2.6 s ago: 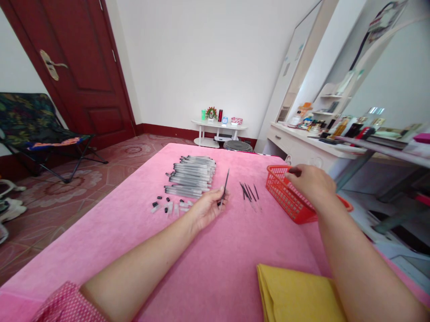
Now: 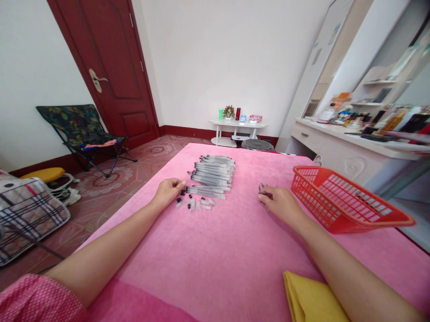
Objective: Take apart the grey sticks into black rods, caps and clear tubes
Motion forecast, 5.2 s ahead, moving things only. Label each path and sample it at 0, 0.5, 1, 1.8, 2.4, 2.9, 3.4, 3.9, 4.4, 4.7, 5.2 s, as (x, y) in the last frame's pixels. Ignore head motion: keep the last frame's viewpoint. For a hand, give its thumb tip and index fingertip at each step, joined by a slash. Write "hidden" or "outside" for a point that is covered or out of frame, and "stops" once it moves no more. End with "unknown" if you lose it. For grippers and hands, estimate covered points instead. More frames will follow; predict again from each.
grey pen with clear barrel: (206, 194) (205, 193) (204, 192) (257, 169) (245, 169) (222, 166) (218, 165) (243, 175) (264, 183) (254, 185) (249, 188)
clear pen cap: hidden hidden hidden hidden (248, 191) (250, 194) (225, 208) stops
left hand: (187, 183)/(186, 190) (189, 193)/(191, 191) (185, 187)/(185, 186) (243, 164)/(246, 159) (251, 181)/(250, 180) (223, 166)/(222, 168) (219, 164)/(220, 165) (247, 183)/(247, 186) (253, 190)/(250, 193) (245, 183)/(247, 175) (239, 183)/(235, 191)
right hand: (261, 196)/(259, 199) (261, 196)/(258, 199) (259, 196)/(256, 199) (258, 183)/(253, 193) (248, 191)/(248, 203) (249, 195)/(248, 195) (242, 203)/(236, 193) (255, 182)/(250, 187) (258, 187)/(254, 189) (258, 195)/(250, 198) (256, 198)/(253, 202)

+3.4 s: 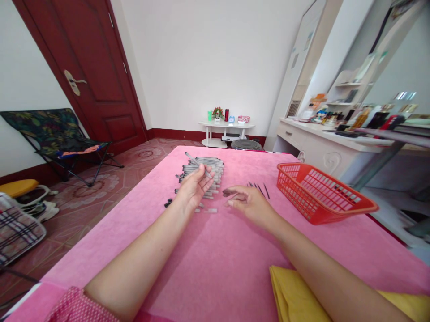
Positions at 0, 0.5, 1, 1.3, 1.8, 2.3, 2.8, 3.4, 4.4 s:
grey pen with clear barrel: (200, 167) (223, 176) (245, 182) (236, 186) (233, 189) (235, 190) (236, 189) (238, 190) (245, 188)
small black end cap: hidden hidden hidden hidden hidden hidden (224, 189) hidden (216, 198)
left hand: (205, 166)/(206, 167) (231, 183)/(232, 186) (238, 190)/(236, 193) (230, 184)/(233, 175) (225, 184)/(222, 192) (226, 185)/(220, 196) (223, 182)/(219, 200) (227, 183)/(220, 203) (219, 186)/(224, 192)
right hand: (228, 203)/(222, 194) (239, 182)/(236, 187) (243, 186)/(240, 189) (244, 194)/(237, 198) (242, 198)/(240, 202) (243, 195)/(239, 194) (244, 194)/(240, 190) (243, 191)/(241, 190) (250, 186)/(247, 187)

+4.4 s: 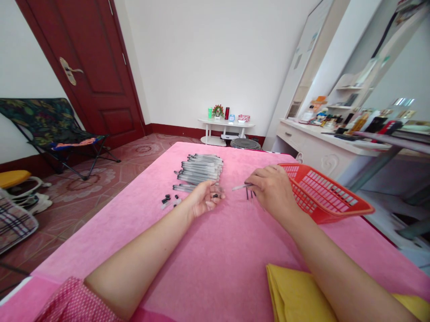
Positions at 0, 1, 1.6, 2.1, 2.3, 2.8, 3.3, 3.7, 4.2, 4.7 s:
grey pen with clear barrel: (245, 186) (271, 180) (260, 174) (262, 176) (264, 183) (240, 189) (243, 187) (247, 182) (258, 168) (309, 181)
small black end cap: (215, 195) hidden hidden hidden (224, 199) (229, 197) (224, 200) (184, 188) hidden hidden
black ink rod: hidden (239, 186) (247, 175) (256, 177) (261, 189) hidden hidden hidden (261, 191) (261, 191)
left hand: (218, 183)/(224, 190) (223, 193)/(220, 195) (238, 195)/(234, 199) (241, 198)/(241, 205) (228, 187)/(235, 193) (223, 178)/(234, 186) (225, 185)/(235, 193) (189, 177)/(194, 184) (190, 185)/(194, 193) (188, 184)/(193, 191)
right hand: (250, 184)/(247, 185) (281, 181)/(277, 179) (247, 177)/(249, 184) (251, 176)/(251, 186) (255, 188)/(263, 197) (235, 198)/(233, 196) (236, 193)/(236, 194) (239, 186)/(240, 188) (255, 174)/(251, 172) (315, 183)/(305, 183)

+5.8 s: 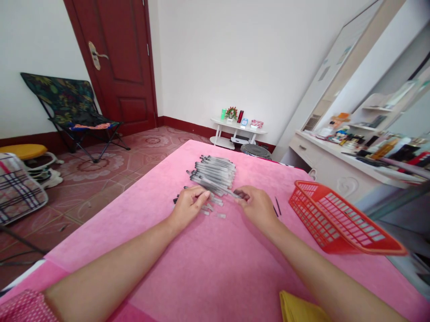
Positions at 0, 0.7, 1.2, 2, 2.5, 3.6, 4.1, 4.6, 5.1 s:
grey pen with clear barrel: (224, 190) (217, 190) (213, 191) (230, 202) (229, 195) (240, 186) stops
left hand: (210, 194)/(211, 202) (224, 205)/(225, 203) (219, 197)/(219, 195) (227, 211)/(228, 204) (217, 197)/(217, 192) (234, 179)/(234, 180) stops
right hand: (238, 200)/(234, 194) (225, 216)/(221, 224) (224, 217)/(222, 215) (246, 196)/(243, 192) (245, 198)/(242, 204) (254, 194)/(251, 201) (250, 197)/(249, 201) (252, 196)/(249, 199) (250, 197)/(247, 204)

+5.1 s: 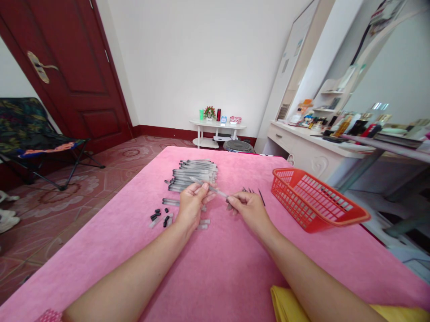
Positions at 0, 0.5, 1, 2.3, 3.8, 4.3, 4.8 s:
grey pen with clear barrel: (216, 190) (216, 189) (215, 189) (209, 187) (174, 204) stops
grey pen with clear barrel: hidden hidden hidden hidden (187, 196) (192, 200) (218, 187)
left hand: (210, 184)/(210, 184) (209, 184)/(209, 184) (205, 181)/(206, 183) (206, 179)/(208, 181) (167, 162)/(166, 158) (170, 164)/(170, 160) (194, 170)/(199, 172)
right hand: (228, 197)/(228, 204) (228, 198)/(229, 198) (229, 200)/(231, 204) (248, 215)/(251, 220) (240, 223)/(242, 229) (203, 212)/(203, 208) (225, 199)/(226, 200)

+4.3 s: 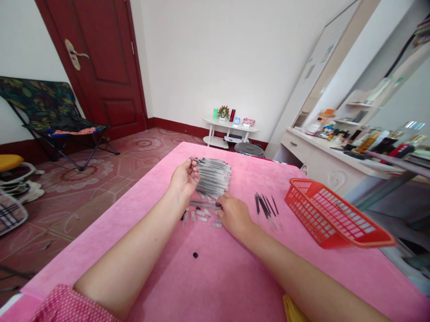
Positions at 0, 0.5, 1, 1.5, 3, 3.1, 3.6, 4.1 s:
grey pen with clear barrel: (208, 198) (238, 189) (237, 193) (208, 173) (249, 202) (250, 203) (250, 206) (250, 207)
clear pen cap: hidden hidden (245, 216) (219, 222) hidden hidden hidden hidden
left hand: (193, 161)/(194, 157) (216, 170)/(220, 172) (245, 196)/(246, 196) (214, 168)/(213, 170) (243, 195)/(238, 204) (245, 198)/(243, 200) (246, 202)/(239, 207) (246, 199)/(233, 211)
right hand: (218, 211)/(218, 207) (244, 202)/(244, 203) (244, 205)/(238, 212) (222, 228)/(221, 229) (253, 209)/(246, 209) (253, 209)/(247, 212) (251, 210)/(243, 207) (249, 211)/(243, 207)

